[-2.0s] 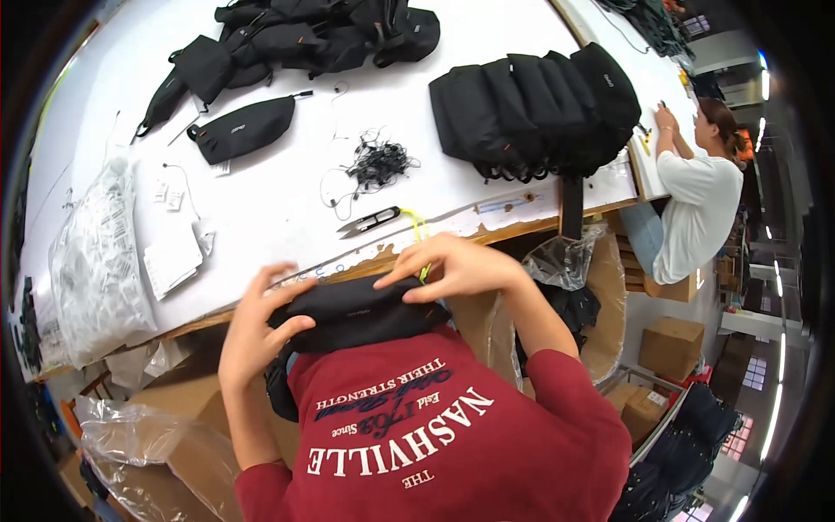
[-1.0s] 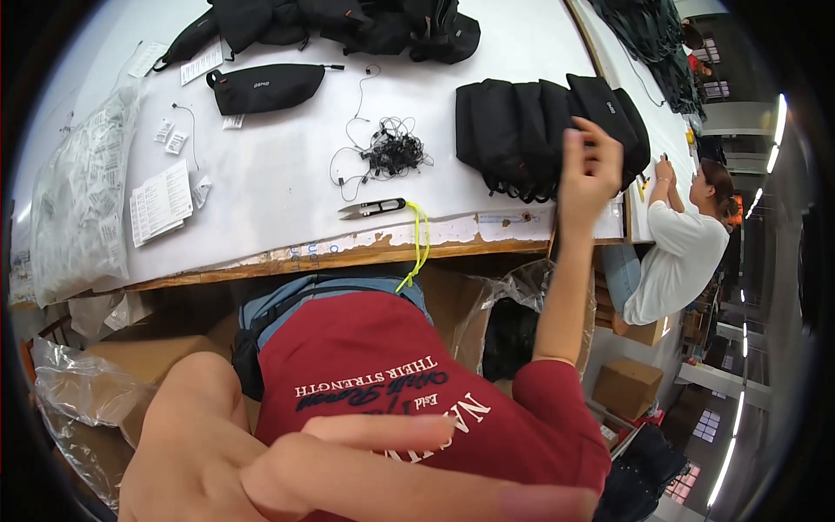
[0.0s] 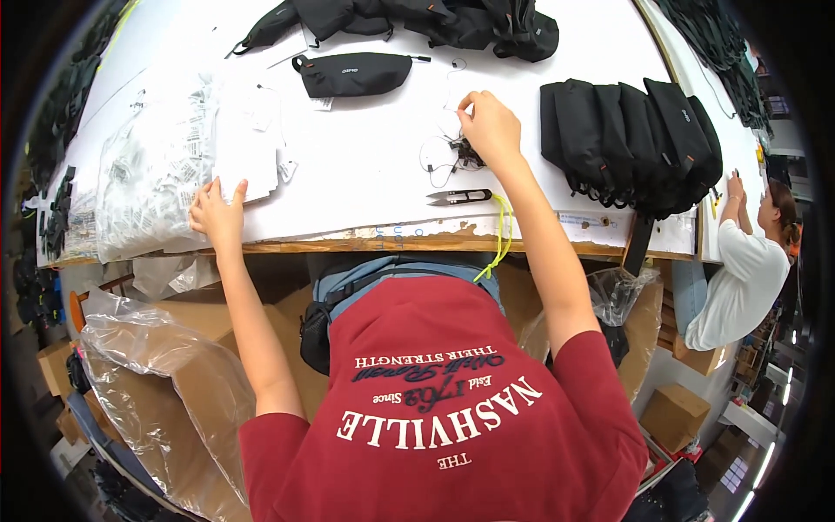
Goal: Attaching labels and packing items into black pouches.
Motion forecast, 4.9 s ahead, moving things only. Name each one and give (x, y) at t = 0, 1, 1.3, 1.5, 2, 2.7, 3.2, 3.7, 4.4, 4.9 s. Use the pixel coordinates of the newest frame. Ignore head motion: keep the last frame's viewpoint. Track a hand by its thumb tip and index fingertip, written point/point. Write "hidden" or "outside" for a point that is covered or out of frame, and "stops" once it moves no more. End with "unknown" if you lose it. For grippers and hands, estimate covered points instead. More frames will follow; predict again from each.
black zip pouch: (355, 73) (355, 73) (355, 73) (355, 73) (355, 73) (355, 73) (369, 63) (368, 113) (367, 142) (367, 150)
black and white hang tag cards: (248, 170) (255, 159) (372, 179) (402, 197) (399, 211) (418, 239) (427, 220) (428, 220) (414, 205) (402, 192)
black tag string: hidden (518, 104) (430, 179) (435, 179) (431, 180) (407, 201) (440, 204) (433, 205) (381, 198) (393, 196)
left hand: (243, 184)/(215, 181) (260, 167)/(233, 154) (409, 202)/(366, 150) (414, 199)/(406, 179) (407, 206)/(405, 199) (393, 183)/(396, 190) (344, 73)/(344, 63) (382, 173)/(397, 157) (378, 204)/(376, 199) (359, 204)/(363, 196)
right hand: (458, 119)/(463, 117) (500, 103)/(500, 82) (443, 174)/(445, 145) (437, 182)/(443, 152) (433, 189)/(439, 167) (415, 210)/(419, 211) (444, 213)/(446, 216) (440, 215)/(439, 219) (397, 205)/(396, 200) (436, 196)/(434, 186)

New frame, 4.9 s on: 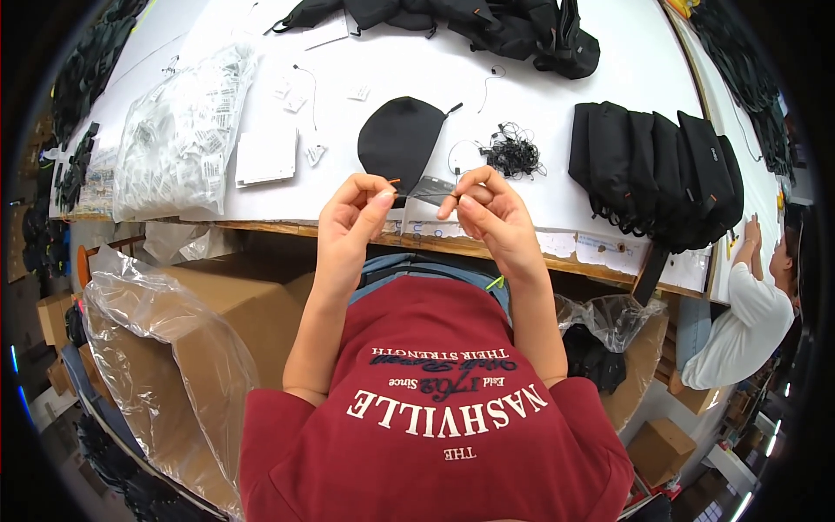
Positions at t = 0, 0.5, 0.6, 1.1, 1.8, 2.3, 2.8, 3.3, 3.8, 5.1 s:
black zip pouch: (399, 144) (399, 144) (399, 144) (399, 144) (399, 144) (436, 203) (448, 231) (437, 233) (429, 235) (424, 311)
black and white hang tag cards: (429, 192) (436, 192) (437, 190) (441, 191) (450, 217) (473, 254) hidden hidden hidden (567, 200)
black tag string: (420, 194) (434, 205) (434, 206) (436, 209) (437, 234) hidden hidden hidden hidden (515, 249)
left hand: (386, 198)/(390, 190) (421, 210)/(419, 206) (423, 212)/(421, 208) (423, 213)/(423, 212) (433, 239)/(430, 238) (403, 217)/(434, 201) (413, 243)/(424, 226) (404, 241)/(425, 225) (389, 241)/(417, 228) (391, 325)/(409, 304)
right hand: (463, 201)/(462, 191) (446, 206)/(454, 193) (445, 207)/(454, 194) (445, 213)/(453, 202) (468, 180)/(460, 180) (446, 192)/(451, 201) (456, 207)/(464, 210) (446, 214)/(454, 216) (435, 219)/(443, 221) (569, 187)/(555, 196)

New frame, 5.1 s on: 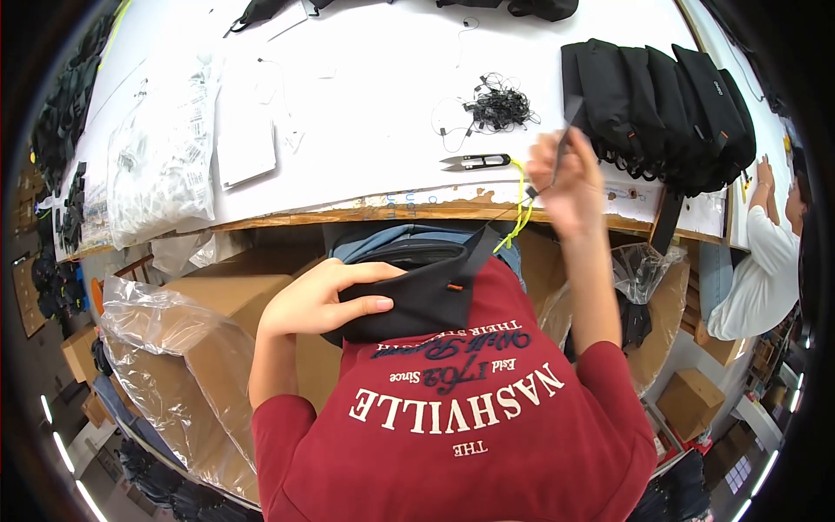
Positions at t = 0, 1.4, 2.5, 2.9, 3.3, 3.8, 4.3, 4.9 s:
black zip pouch: (411, 290) (411, 216) (379, 186) (406, 201) (410, 204) (404, 228) (414, 247) (368, 204)
black and white hang tag cards: (565, 146) hidden hidden (414, 188) hidden hidden hidden hidden
left hand: (389, 305)/(407, 280) (301, 135)/(289, 131) (309, 132)/(323, 123) (345, 129)/(360, 113) (356, 135)/(371, 118) (367, 136)/(393, 137) (400, 156)/(430, 142) (331, 106)/(360, 109)
right hand: (565, 132)/(552, 143) (444, 234)/(451, 222) (456, 195)/(472, 221) (435, 194)/(441, 183) (419, 208)/(425, 170) (431, 243)/(428, 217) (441, 154)/(439, 140) (418, 291)/(416, 282)

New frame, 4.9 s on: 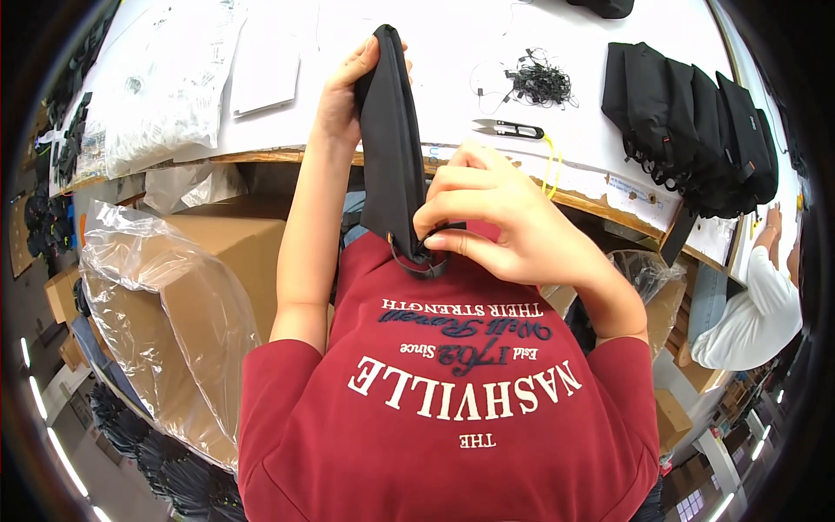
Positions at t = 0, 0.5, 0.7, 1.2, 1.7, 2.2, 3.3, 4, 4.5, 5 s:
black zip pouch: (391, 146) (420, 117) (434, 135) (434, 134) (508, 123) (721, 110) (715, 98) stops
black and white hang tag cards: hidden hidden hidden (267, 65) (267, 65) (267, 65) (255, 72) (363, 80) (434, 101) (447, 149)
black tag string: hidden hidden hidden hidden hidden hidden (506, 74) (602, 40) (468, 80) (424, 123)
left hand: (370, 39)/(400, 48) (303, 69)/(348, 41) (376, 144)/(351, 82) (376, 141)/(365, 103) (362, 156)/(360, 102) (262, 92)/(229, 78) (246, 84)/(231, 77) (392, 99)/(368, 73) (437, 109)/(422, 109) (407, 111)/(416, 117)
right hand: (437, 246)/(438, 234) (493, 129)/(479, 108) (520, 127)/(478, 131) (498, 153)/(495, 112) (581, 159)/(577, 136) (730, 147)/(747, 158) (502, 80)/(507, 78) (620, 16)/(620, 12) (467, 97)/(481, 52) (436, 129)/(444, 122)

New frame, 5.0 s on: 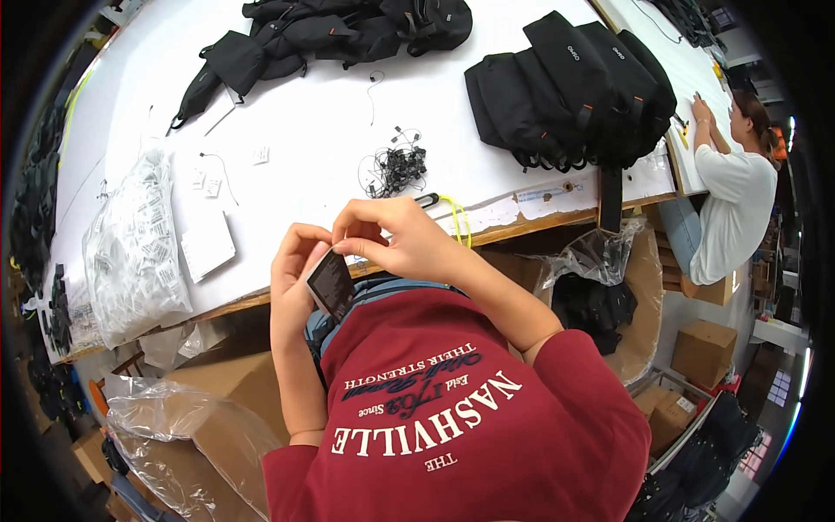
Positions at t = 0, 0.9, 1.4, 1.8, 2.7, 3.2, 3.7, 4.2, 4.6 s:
black zip pouch: hidden hidden hidden (294, 49) (281, 181) (277, 193) stops
black zip pouch: hidden hidden hidden (358, 32) (335, 153) stops
black zip pouch: hidden hidden (358, 47) (367, 83) (336, 205) stops
black and white hang tag cards: (331, 284) (500, 115) (474, 202) (481, 190) hidden hidden (309, 247) (316, 222) (329, 237)
black tag string: (331, 247) (467, 151) (504, 192) (513, 183) (322, 228) (315, 240) (325, 235) (342, 239) (339, 248)
left hand: (316, 242)/(326, 243) (388, 154)/(391, 146) (321, 34)/(328, 41) (310, 74)/(314, 76) (306, 237)/(299, 233) (317, 250)/(309, 239) (299, 254)/(294, 250) (335, 253)/(330, 252) (335, 258)/(329, 256)
right hand: (341, 249)/(345, 240) (541, 116)/(532, 113) (504, 209)/(502, 209) (511, 199)/(509, 201) (343, 225)/(346, 221) (328, 243)/(326, 235) (358, 218)/(355, 210) (347, 226)/(354, 228) (345, 235)/(354, 235)

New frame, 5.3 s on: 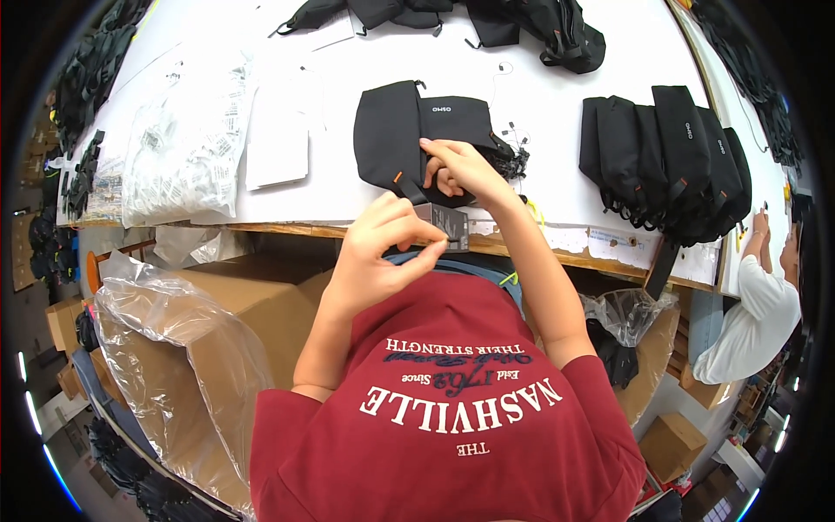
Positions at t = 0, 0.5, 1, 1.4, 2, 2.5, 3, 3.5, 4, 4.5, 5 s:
black zip pouch: (389, 137) (420, 194) (410, 197) (415, 189) (408, 168) (413, 172) (428, 164) (419, 152) (452, 155) (455, 151) (455, 139)
handful of white desiccant packets: hidden hidden hidden hidden hidden hidden (152, 154) (338, 89) (347, 115) (347, 115) hidden
small white desiccant packet: hidden hidden hidden hidden hidden hidden hidden hidden (317, 119) (314, 115) (401, 94)
left hand: (434, 243)/(432, 238) (386, 208)/(393, 196) (385, 214)/(398, 203) (187, 116)/(184, 106) (204, 124)/(180, 109) (206, 143)/(201, 147) (144, 150)/(151, 155) (332, 88)/(325, 93) (328, 129)/(310, 107) (318, 119)/(312, 113) (378, 107)/(376, 97)
right hand: (425, 142)/(421, 160) (450, 197)/(458, 193) (449, 210)/(456, 204) (468, 209)/(479, 208) (469, 184)/(479, 190) (468, 181)/(479, 186) (479, 173)/(490, 178) (470, 176)/(482, 178) (489, 183)/(501, 184) (486, 185)/(499, 186) (484, 177)/(492, 173)

